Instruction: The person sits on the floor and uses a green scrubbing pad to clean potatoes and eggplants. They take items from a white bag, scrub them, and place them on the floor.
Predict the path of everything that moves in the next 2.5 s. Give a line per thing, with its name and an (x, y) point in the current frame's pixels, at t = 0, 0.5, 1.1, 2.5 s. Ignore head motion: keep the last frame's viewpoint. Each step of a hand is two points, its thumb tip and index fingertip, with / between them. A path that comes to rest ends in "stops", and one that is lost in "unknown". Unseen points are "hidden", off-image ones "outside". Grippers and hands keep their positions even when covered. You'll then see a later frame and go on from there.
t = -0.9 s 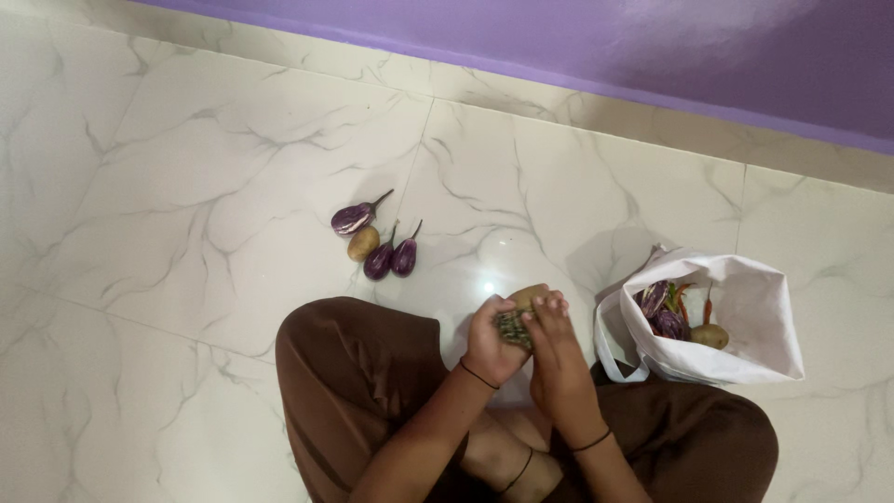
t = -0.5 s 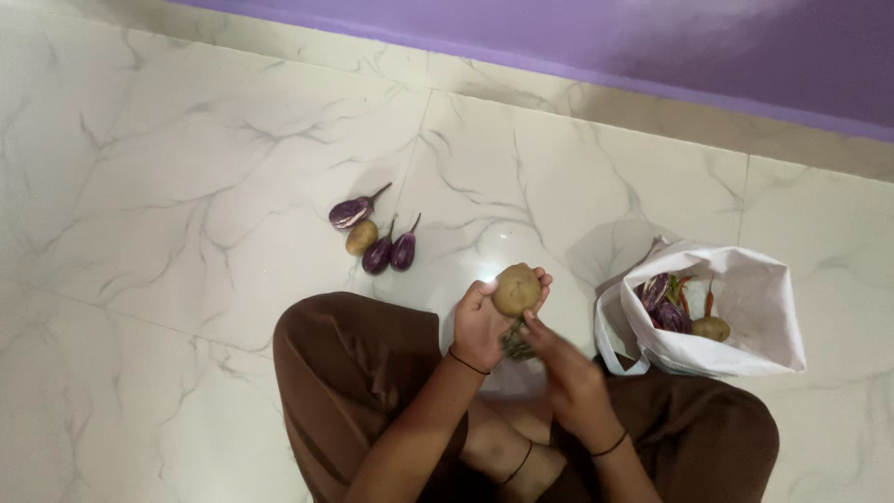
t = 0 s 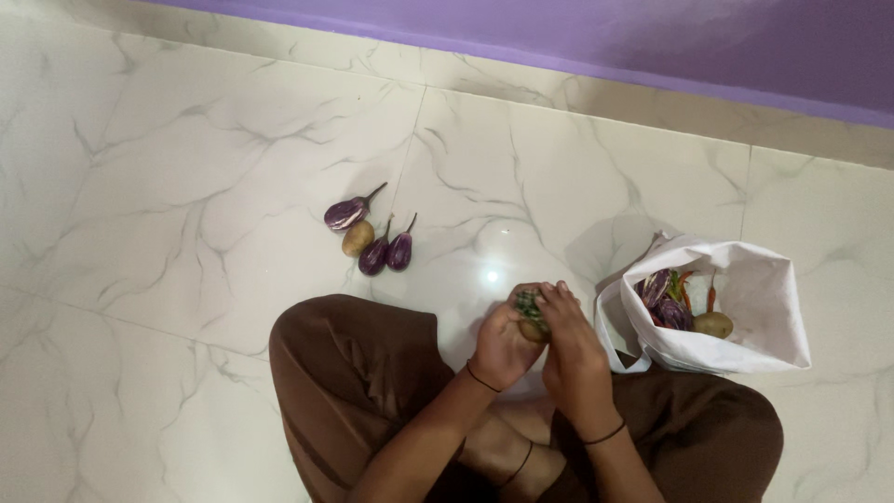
round brown potato: (532, 323) (528, 299) (563, 347) (539, 299)
green scrubbing pad: (529, 306) (510, 332) (565, 328) (508, 348)
left hand: (522, 307)/(544, 289) (504, 291)/(542, 285) (547, 322)/(576, 323) (507, 282)/(551, 282)
right hand: (560, 333)/(542, 297) (543, 366)/(521, 330) (596, 336)/(578, 311) (530, 366)/(521, 345)

